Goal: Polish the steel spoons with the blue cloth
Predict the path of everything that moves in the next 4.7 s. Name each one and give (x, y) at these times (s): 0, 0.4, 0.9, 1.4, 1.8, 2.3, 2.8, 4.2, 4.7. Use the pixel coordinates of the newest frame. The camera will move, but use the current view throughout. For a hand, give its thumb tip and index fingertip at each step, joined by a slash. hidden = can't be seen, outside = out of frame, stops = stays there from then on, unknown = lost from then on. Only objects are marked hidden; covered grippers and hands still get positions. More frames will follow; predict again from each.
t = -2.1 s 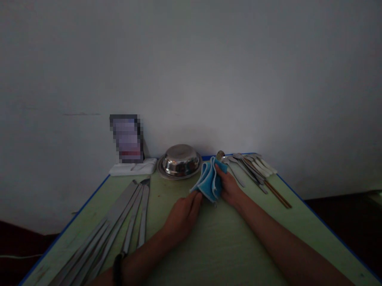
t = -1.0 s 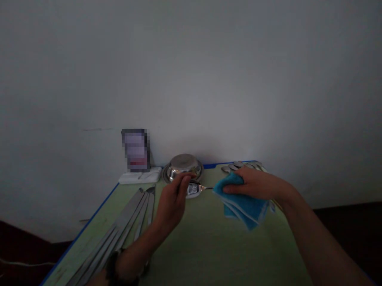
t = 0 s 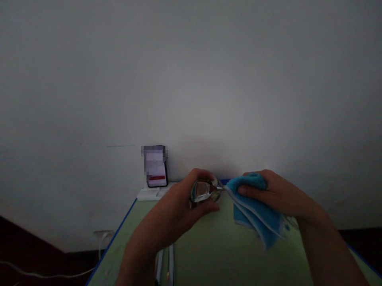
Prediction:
blue cloth: (257, 210) (275, 224) (291, 227) (263, 226) (246, 201) (241, 217) (262, 221) (262, 222) (265, 220)
steel spoon: (218, 188) (229, 191) (238, 198) (229, 202) (215, 189) (204, 181) (216, 187) (228, 188) (233, 200)
left hand: (220, 207)/(215, 184) (240, 207)/(232, 179) (239, 214)/(225, 188) (240, 218)/(232, 196) (224, 199)/(208, 182) (217, 184)/(203, 177) (210, 188)/(204, 181) (219, 199)/(215, 174) (248, 224)/(241, 191)
right hand: (239, 193)/(245, 200) (251, 204)/(252, 206) (274, 219)/(268, 214) (245, 218)/(236, 192) (246, 184)/(239, 183) (232, 194)/(218, 178) (243, 197)/(239, 197) (243, 195)/(247, 205) (244, 201)/(240, 202)

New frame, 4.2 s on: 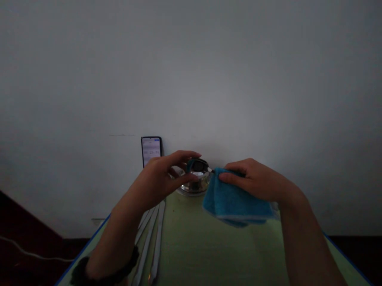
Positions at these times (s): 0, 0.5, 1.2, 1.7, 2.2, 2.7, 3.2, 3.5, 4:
blue cloth: (236, 199) (238, 197) (227, 150) (216, 154) (223, 158) (227, 200) (243, 208) (237, 196) (237, 209)
steel spoon: (209, 169) (212, 179) (244, 148) (232, 145) (203, 175) (197, 184) (210, 186) (204, 175) (215, 186)
left hand: (199, 177)/(198, 157) (222, 198)/(220, 172) (214, 190)/(214, 193) (210, 181)/(205, 195) (195, 189)/(184, 207) (192, 185)/(188, 194) (198, 188)/(195, 196) (194, 180)/(191, 190) (212, 186)/(206, 195)
right hand: (221, 175)/(226, 187) (220, 179)/(220, 183) (252, 136)/(241, 137) (230, 141)/(224, 140) (236, 143)/(229, 145) (221, 184)/(221, 185) (229, 195)/(230, 191) (225, 177)/(229, 178) (224, 198)/(219, 195)

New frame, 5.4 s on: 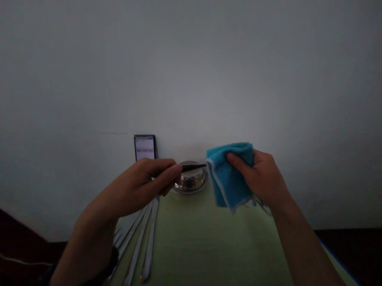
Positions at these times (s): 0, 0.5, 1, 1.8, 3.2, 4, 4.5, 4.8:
blue cloth: (229, 176) (227, 211) (218, 179) (225, 209) (231, 215) (230, 200) (233, 210) (228, 197)
steel spoon: (198, 166) (196, 183) (196, 165) (195, 179) (204, 185) (202, 180) (202, 185) (203, 181)
left hand: (182, 173)/(174, 191) (194, 180)/(182, 194) (195, 164)/(186, 180) (190, 178)/(178, 193) (203, 185)/(193, 197) (196, 180)/(186, 192) stops
right hand: (228, 157)/(230, 166) (215, 190)/(214, 193) (222, 153)/(222, 163) (207, 184)/(209, 187) (210, 197)/(207, 193) (217, 187)/(220, 167) (221, 191)/(210, 177) (216, 187)/(222, 178)

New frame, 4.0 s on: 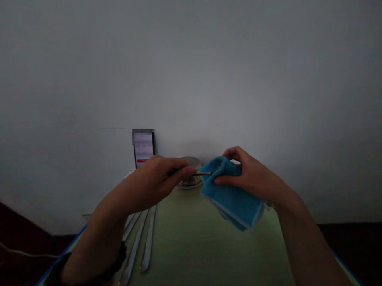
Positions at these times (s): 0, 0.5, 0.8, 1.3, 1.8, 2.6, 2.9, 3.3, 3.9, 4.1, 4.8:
blue cloth: (230, 194) (233, 204) (228, 191) (232, 207) (232, 186) (228, 205) (234, 205) (237, 195) (229, 199) (227, 197) (225, 172)
steel spoon: (202, 174) (202, 179) (203, 176) (202, 179) (201, 169) (205, 181) (204, 181) (208, 174) (203, 178) (203, 175) (200, 161)
left hand: (196, 174)/(186, 186) (197, 175)/(187, 187) (196, 172)/(186, 185) (197, 175)/(190, 186) (195, 166)/(185, 183) (201, 181)/(203, 186) (195, 178)/(194, 187) (204, 178)/(197, 186) (199, 179)/(192, 193) (199, 176)/(193, 191) (195, 163)/(194, 177)
right hand: (217, 181)/(220, 161) (221, 185)/(210, 171) (217, 181)/(222, 173) (217, 195)/(213, 188) (225, 169)/(224, 172) (217, 189)/(215, 191) (221, 192)/(220, 191) (223, 177)/(229, 181) (215, 182)/(223, 183) (214, 179)/(222, 180) (227, 146)/(234, 164)

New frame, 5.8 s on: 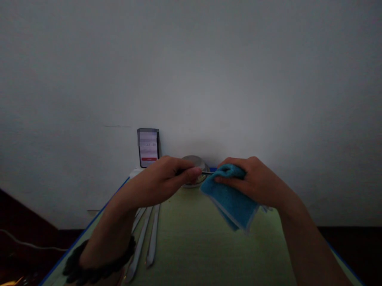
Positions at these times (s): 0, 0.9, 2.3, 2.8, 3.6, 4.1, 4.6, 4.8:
blue cloth: (231, 197) (240, 187) (244, 188) (239, 170) (246, 170) (246, 182) (251, 185) (254, 189)
steel spoon: (207, 172) (205, 166) (207, 166) (209, 163) (216, 169) (208, 168) (210, 167) (213, 172)
left hand: (202, 172)/(197, 187) (189, 166)/(183, 179) (187, 170)/(191, 168) (197, 172)/(199, 171) (202, 181)/(206, 167) (195, 174)/(203, 163) (197, 176)/(195, 168) (198, 180)/(197, 174)
right hand: (217, 181)/(216, 177) (230, 168)/(233, 175) (231, 168)/(237, 175) (239, 148)/(239, 142) (246, 143)/(243, 150) (235, 160)/(234, 161) (237, 162)/(239, 165) (237, 168)/(238, 166)

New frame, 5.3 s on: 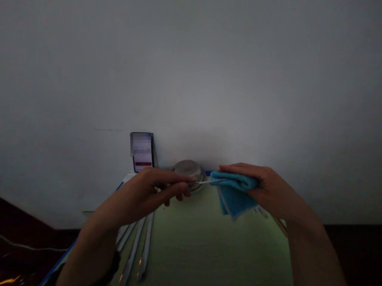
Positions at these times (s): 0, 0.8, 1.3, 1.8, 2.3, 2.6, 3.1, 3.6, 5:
blue cloth: (235, 192) (220, 196) (230, 184) (219, 202) (227, 194) (223, 181) (228, 210) (229, 220) (231, 201)
steel spoon: (205, 182) (192, 187) (193, 186) (193, 179) (196, 173) (198, 201) (197, 179) (203, 195) (203, 179)
left hand: (186, 189)/(196, 181) (193, 189)/(196, 191) (175, 170)/(177, 172) (175, 165)/(178, 166) (178, 174)/(180, 178) (191, 212)/(189, 219) (183, 170)/(177, 181) (197, 193)/(192, 200) (191, 179)/(179, 191)
right hand: (241, 186)/(218, 168) (220, 183)/(216, 179) (238, 166)/(231, 172) (220, 184)/(213, 187) (220, 175)/(222, 176) (232, 160)/(231, 166) (219, 190)/(221, 192) (217, 201)/(217, 197) (226, 189)/(221, 172)

